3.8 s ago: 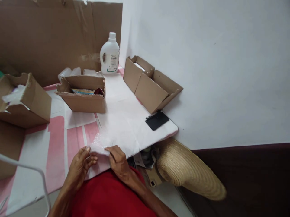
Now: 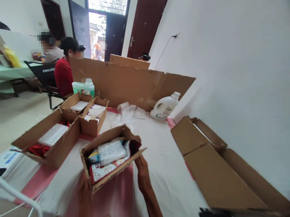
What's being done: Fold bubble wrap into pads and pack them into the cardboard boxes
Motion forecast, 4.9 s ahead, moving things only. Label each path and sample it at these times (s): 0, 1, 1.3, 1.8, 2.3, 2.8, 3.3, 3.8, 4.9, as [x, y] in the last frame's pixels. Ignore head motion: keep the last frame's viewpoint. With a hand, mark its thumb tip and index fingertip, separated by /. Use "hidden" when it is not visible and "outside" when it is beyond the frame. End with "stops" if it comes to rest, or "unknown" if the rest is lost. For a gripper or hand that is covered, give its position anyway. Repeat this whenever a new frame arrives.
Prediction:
small bubble wrap pad: [111, 152] [79, 144] stops
cardboard box with colorful packets: [111, 158] [83, 151] stops
cardboard box with white carton: [195, 136] [195, 136] [195, 134] [179, 134] [138, 131] [140, 128] [142, 129] stops
long bubble wrap sheet: hidden [125, 125] [128, 125] [120, 138] [125, 183] [124, 189] [125, 204] [131, 207] [134, 204]
right hand: [136, 155]/[130, 147] [178, 138]/[182, 130] [195, 134]/[201, 129] [179, 136]/[178, 137] [150, 140]/[143, 138] [145, 140]/[146, 128] [136, 214]/[133, 216] outside [151, 198]/[152, 206]

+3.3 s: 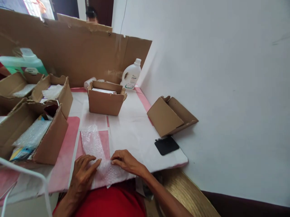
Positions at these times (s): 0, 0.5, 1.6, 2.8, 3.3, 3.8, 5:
long bubble wrap sheet: [101, 158] [104, 158] [107, 155] [105, 143] [105, 142] [105, 144] [104, 154]
left hand: [93, 166]/[100, 160] [103, 163]/[104, 165] [102, 156]/[105, 154] [87, 154]/[86, 139] [87, 158]/[84, 142] [94, 157]/[87, 142] [69, 168]/[68, 165]
right hand: [112, 161]/[110, 164] [115, 161]/[116, 168] [121, 146]/[124, 151] [70, 160]/[78, 138] [80, 162]/[86, 143] [122, 139]/[128, 128] [138, 161]/[134, 160]

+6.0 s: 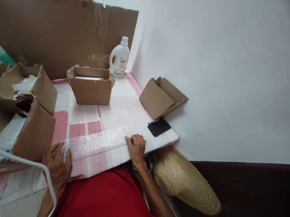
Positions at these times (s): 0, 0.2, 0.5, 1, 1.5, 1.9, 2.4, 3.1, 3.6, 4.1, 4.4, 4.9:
long bubble wrap sheet: [96, 143] [94, 144] [94, 145] [94, 145] [96, 143] [96, 144] [101, 142] [110, 139] [109, 142] [115, 139] [125, 135] [127, 135]
left hand: [70, 150]/[65, 142] [87, 161]/[90, 148] [91, 164]/[95, 151] [91, 165]/[95, 151] [92, 164]/[94, 150] [68, 163]/[58, 160] [79, 154]/[73, 163] [105, 147]/[103, 147] [88, 149]/[82, 148] [110, 148]/[103, 151] [119, 141]/[117, 138] [119, 152]/[125, 141]
right hand: [127, 136]/[130, 143] [127, 136]/[129, 143] [132, 134]/[133, 139] [96, 170]/[102, 145] [103, 165]/[107, 146] [93, 173]/[92, 155] [92, 171]/[91, 155] [103, 164]/[99, 161] [105, 157]/[102, 150] [107, 156]/[108, 151] [119, 146]/[118, 151] [127, 146]/[125, 148]

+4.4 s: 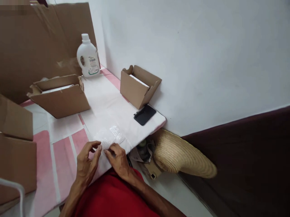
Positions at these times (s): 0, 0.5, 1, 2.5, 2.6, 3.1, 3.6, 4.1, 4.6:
cardboard box with white carton: [60, 96] [60, 96] [60, 96] [60, 96] [60, 96] [60, 96] [59, 96] [56, 106] [38, 108]
long bubble wrap sheet: [109, 137] [113, 137] [110, 143] [44, 76] [51, 83] [57, 88] [51, 88] [47, 100] [32, 104]
left hand: [102, 147]/[101, 143] [110, 156]/[112, 143] [112, 158]/[115, 148] [34, 78]/[33, 76] [41, 83]/[39, 80] [54, 90]/[54, 86] [35, 100]/[43, 98] unknown
right hand: [106, 150]/[107, 155] [114, 148]/[113, 150] [107, 146]/[108, 132] [53, 75]/[58, 71] [59, 82]/[61, 77] [61, 89]/[59, 85] [83, 92]/[83, 94] [75, 97]/[78, 96] [53, 84]/[49, 91]

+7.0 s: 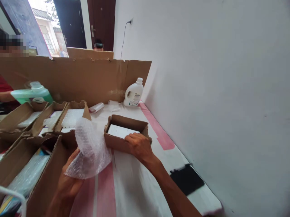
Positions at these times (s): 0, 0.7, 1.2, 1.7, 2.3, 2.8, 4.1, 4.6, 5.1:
cardboard box with white carton: [127, 135] [115, 133] stops
wide bubble wrap sheet: [90, 151] outside [111, 213] [114, 209] [113, 209] outside [108, 196] [111, 192] [114, 191]
left hand: [81, 151]/[84, 147] [90, 190]/[91, 186] [81, 182]/[83, 175] [109, 216]/[105, 192] outside outside [91, 205]/[87, 189] outside/[111, 212] outside/[108, 210]
right hand: [127, 139]/[127, 144] [117, 212]/[111, 206] [125, 195]/[129, 199] [93, 213]/[99, 182] outside/[133, 198] outside/[134, 214] [132, 195]/[134, 201] [119, 215]/[119, 195] [109, 215]/[106, 207]

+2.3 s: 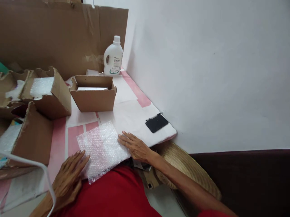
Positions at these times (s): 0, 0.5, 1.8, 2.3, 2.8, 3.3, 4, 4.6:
wide bubble wrap sheet: [103, 150] [103, 157] [97, 143] [99, 140] [102, 139] [101, 146] [103, 148] [103, 143]
left hand: [80, 175]/[89, 158] [82, 177]/[90, 165] [83, 151]/[78, 143] [97, 160]/[101, 151] [91, 157]/[98, 151] [103, 167]/[103, 157] [90, 161]/[97, 156] [96, 143]/[93, 150]
right hand: [129, 149]/[118, 141] [127, 164]/[119, 149] [117, 139]/[119, 142] [107, 151]/[105, 140] [99, 154]/[97, 150] [106, 158]/[103, 156] [115, 157]/[112, 158] [114, 142]/[112, 147]

